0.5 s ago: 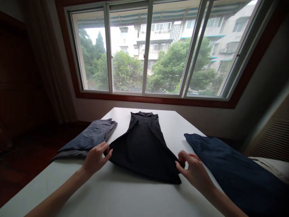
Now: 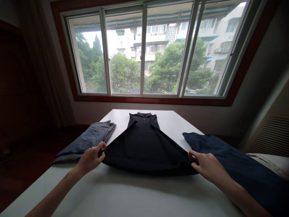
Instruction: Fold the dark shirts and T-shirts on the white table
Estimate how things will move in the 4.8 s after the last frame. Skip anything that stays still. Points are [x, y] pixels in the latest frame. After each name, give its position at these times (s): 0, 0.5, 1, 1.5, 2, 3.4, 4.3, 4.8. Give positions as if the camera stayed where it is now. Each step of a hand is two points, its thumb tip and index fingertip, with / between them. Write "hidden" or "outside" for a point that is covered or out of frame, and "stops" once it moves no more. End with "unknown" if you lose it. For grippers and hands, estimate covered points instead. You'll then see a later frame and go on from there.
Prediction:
left hand: [104, 152]/[105, 150] [101, 162]/[102, 163] [101, 166]/[102, 167] [105, 164]/[105, 167] [108, 159]/[108, 162] [112, 162]/[111, 164] stops
right hand: [196, 162]/[191, 160] [203, 170]/[197, 171] [207, 171]/[201, 172] [200, 167]/[198, 168] [151, 132]/[154, 131] [160, 131]/[162, 129] [172, 128]/[172, 127] [159, 126]/[162, 125]

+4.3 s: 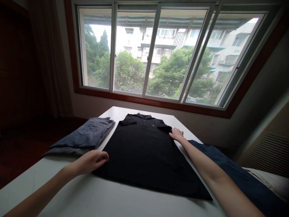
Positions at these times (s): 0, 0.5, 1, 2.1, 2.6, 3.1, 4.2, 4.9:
left hand: [108, 161]/[107, 162] [107, 160]/[107, 162] [105, 162]/[107, 163] [132, 128]/[132, 126] [128, 125]/[127, 122] unknown
right hand: [172, 133]/[172, 132] [159, 129]/[162, 128] [174, 129]/[176, 127] [169, 138]/[168, 138] [169, 138]/[168, 137] [169, 138]/[168, 137] [162, 138]/[163, 135] [163, 138]/[163, 136]

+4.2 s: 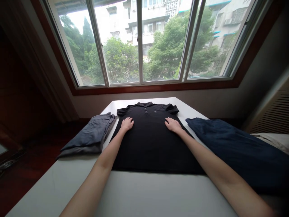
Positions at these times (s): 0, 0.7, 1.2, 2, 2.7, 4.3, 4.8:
black polo shirt: [150, 134] [150, 134] [150, 134] [150, 134] [150, 134] [150, 140] [151, 144]
left hand: [134, 121]/[132, 118] [130, 122]/[129, 120] [130, 122]/[129, 120] [130, 122]/[129, 120] [130, 122]/[129, 120] [97, 173]/[105, 173] [93, 180]/[98, 186]
right hand: [166, 122]/[166, 119] [166, 122]/[166, 119] [166, 123]/[166, 120] [166, 123]/[166, 120] [166, 123]/[166, 121] [224, 182]/[210, 179] [238, 192]/[215, 184]

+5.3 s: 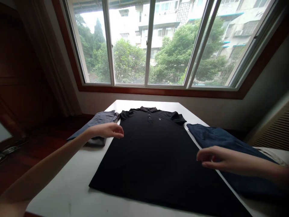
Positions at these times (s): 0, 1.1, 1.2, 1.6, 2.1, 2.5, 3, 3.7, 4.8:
right hand: [204, 164]/[202, 161] [167, 133]/[165, 133] [167, 133]/[165, 133] [167, 133]/[164, 133] [168, 131]/[166, 131] [183, 120]/[185, 121] [183, 119]/[182, 119] [175, 126]/[172, 119] [177, 124]/[173, 124]

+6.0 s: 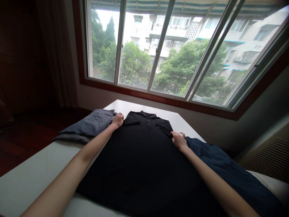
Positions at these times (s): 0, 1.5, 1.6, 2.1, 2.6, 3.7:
black polo shirt: [144, 152] [137, 147] [138, 148] [145, 149] [155, 152] [165, 160]
left hand: [122, 119]/[124, 121] [83, 178]/[87, 176] [85, 177]/[89, 176] [100, 176]/[106, 179] [144, 200]/[145, 199] [165, 197]/[160, 191]
right hand: [175, 138]/[170, 136] [119, 122]/[119, 121] [120, 121]/[120, 120] [128, 117]/[127, 117] [145, 124]/[143, 122] [159, 130]/[156, 128]

